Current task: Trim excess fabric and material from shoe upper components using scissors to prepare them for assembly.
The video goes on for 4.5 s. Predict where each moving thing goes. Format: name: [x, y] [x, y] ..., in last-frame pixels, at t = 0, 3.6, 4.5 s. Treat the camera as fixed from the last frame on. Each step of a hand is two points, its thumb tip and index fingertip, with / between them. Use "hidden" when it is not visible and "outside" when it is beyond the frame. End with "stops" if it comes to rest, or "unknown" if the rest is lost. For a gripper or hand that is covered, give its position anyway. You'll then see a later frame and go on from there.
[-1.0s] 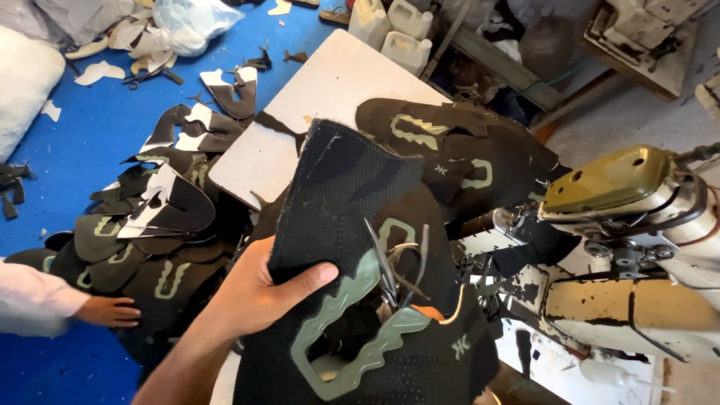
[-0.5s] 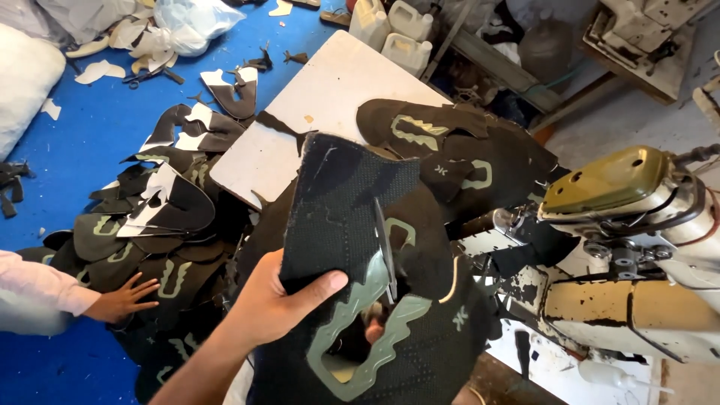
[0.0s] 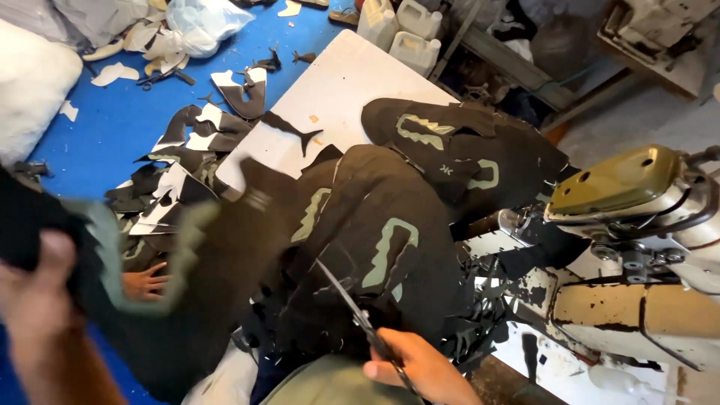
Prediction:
metal scissors: [362, 321] hidden [382, 311]
black shoe upper with green trim: [152, 298] [195, 216] [195, 216]
black shoe upper with green trim: [388, 253] [347, 227] [341, 219]
left hand: [113, 276]/[85, 259] [354, 283]/[353, 272] [320, 259]/[320, 241]

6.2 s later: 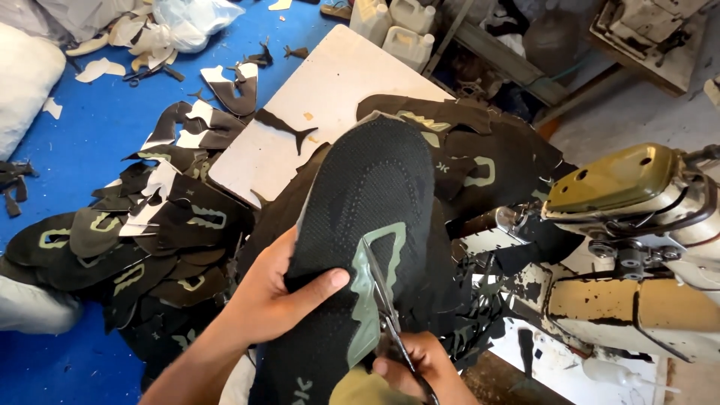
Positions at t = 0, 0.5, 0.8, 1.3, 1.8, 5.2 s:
metal scissors: [388, 315] [398, 309] [395, 306] [393, 304] [402, 288] hidden
black shoe upper with green trim: [366, 259] [376, 264] [377, 268] [378, 267] [395, 261] [364, 281]
left hand: [340, 277]/[343, 227] [357, 293]/[362, 250] [354, 275]/[349, 239] [349, 271]/[350, 222] [354, 249]/[350, 218] [349, 287]/[344, 247]
right hand: [380, 368]/[391, 374] [387, 362]/[369, 329] [388, 361]/[380, 330] [388, 359]/[374, 344] [411, 332]/[404, 301] unknown

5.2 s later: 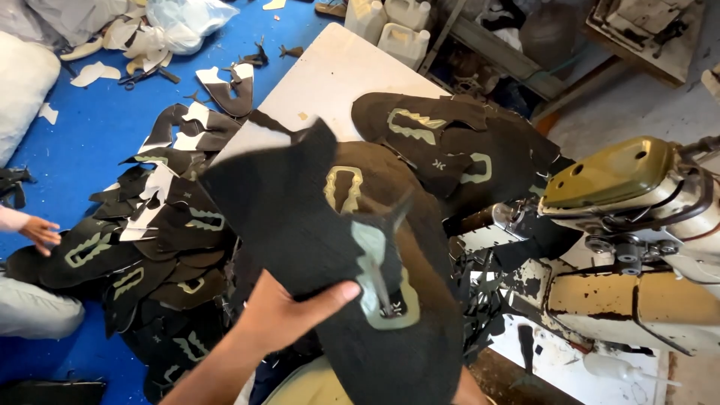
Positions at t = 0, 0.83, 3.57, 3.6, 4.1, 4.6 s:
black shoe upper with green trim: [360, 281] [369, 274] [380, 287] [380, 287] [366, 300] [354, 299]
left hand: [345, 287]/[340, 247] [344, 275]/[342, 250] [362, 272]/[359, 263] [361, 270]/[358, 259] [340, 266]/[338, 236] [338, 268]/[339, 235]

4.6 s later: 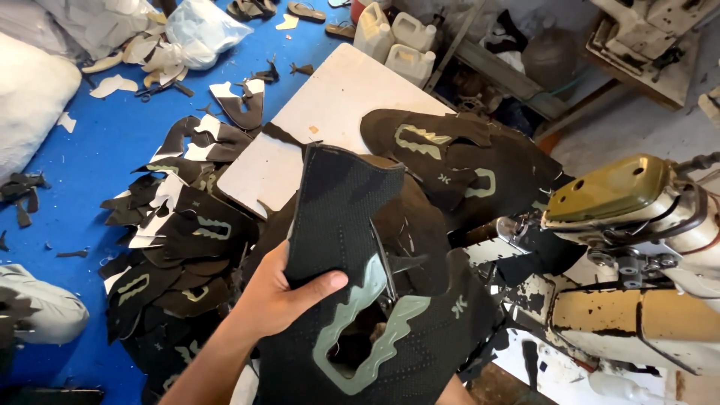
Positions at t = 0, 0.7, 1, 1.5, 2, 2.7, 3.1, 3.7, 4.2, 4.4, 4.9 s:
metal scissors: hidden [418, 309] [444, 296] [441, 284] [407, 315] hidden hidden [403, 277] [398, 306] [392, 318] [382, 319]
black shoe upper with green trim: [354, 309] [176, 250] stops
black shoe upper with green trim: [409, 219] [409, 219] [409, 219] [322, 173] [338, 198] [332, 210] [331, 215] [343, 229] [351, 225] [358, 233] [356, 235]
left hand: [338, 279]/[339, 246] [175, 223]/[141, 209] [333, 217]/[296, 176] [305, 238]/[300, 212] [313, 235]/[321, 218] [354, 284]/[348, 258] [354, 286]/[348, 256] [349, 284]/[346, 267] [340, 285]/[341, 264] [325, 271]/[329, 244] [322, 266]/[322, 236]

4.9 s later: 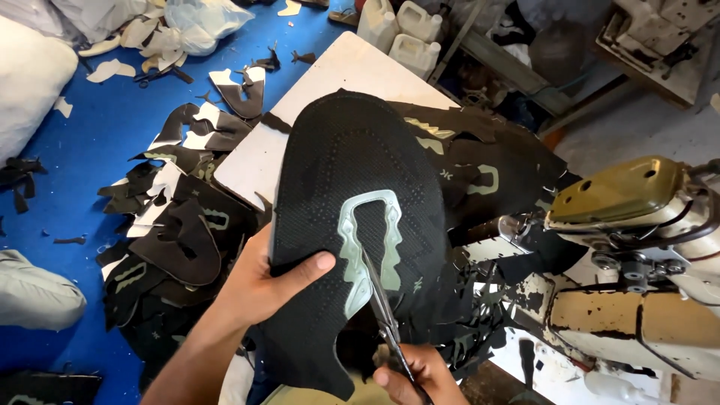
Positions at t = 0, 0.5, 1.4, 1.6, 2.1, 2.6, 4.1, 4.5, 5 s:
metal scissors: [384, 315] [387, 322] [399, 313] [399, 315] [385, 321] [382, 309] [385, 293] [377, 299] [368, 306]
black shoe upper with green trim: [360, 231] [368, 254] [377, 254] [378, 253] [373, 270] [367, 268] [385, 266] [375, 269] [364, 274]
left hand: [325, 262]/[326, 231] [338, 288]/[343, 259] [354, 294]/[357, 270] [347, 286]/[351, 263] [341, 273]/[343, 236] [339, 267]/[344, 234] [336, 258]/[334, 228] outside [225, 92]/[202, 71]
right hand: [379, 372]/[398, 384] [378, 380]/[373, 365] [380, 366]/[354, 334] [381, 365]/[373, 359] [379, 371]/[393, 372] [387, 365]/[382, 359] [381, 359]/[357, 326] unknown

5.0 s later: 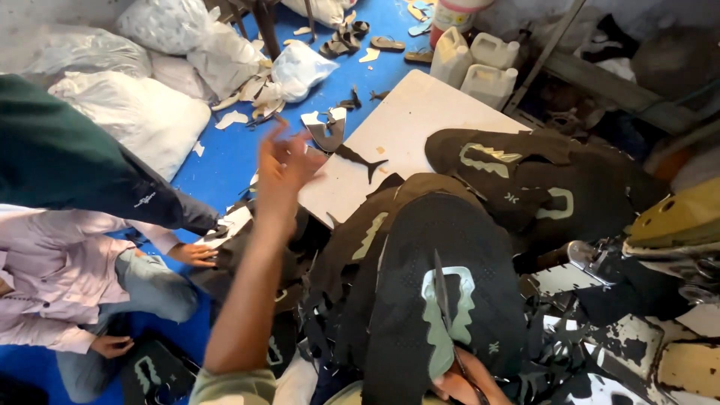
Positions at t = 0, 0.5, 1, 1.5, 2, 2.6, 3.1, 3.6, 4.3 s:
metal scissors: [423, 334] [413, 340] [413, 351] [431, 349] [448, 342] [444, 341] [463, 311] [455, 332] [445, 352]
black shoe upper with green trim: [418, 301] [408, 304] [398, 307] [411, 313] [428, 304] [429, 307] [452, 282] [457, 308] [438, 321]
left hand: [297, 140]/[282, 125] [338, 266]/[355, 260] [364, 311]/[369, 292] [381, 308]/[385, 282] [395, 306]/[398, 278] [403, 312]/[410, 281] [413, 295]/[412, 244] [413, 323]/[420, 288] [402, 336]/[407, 304]

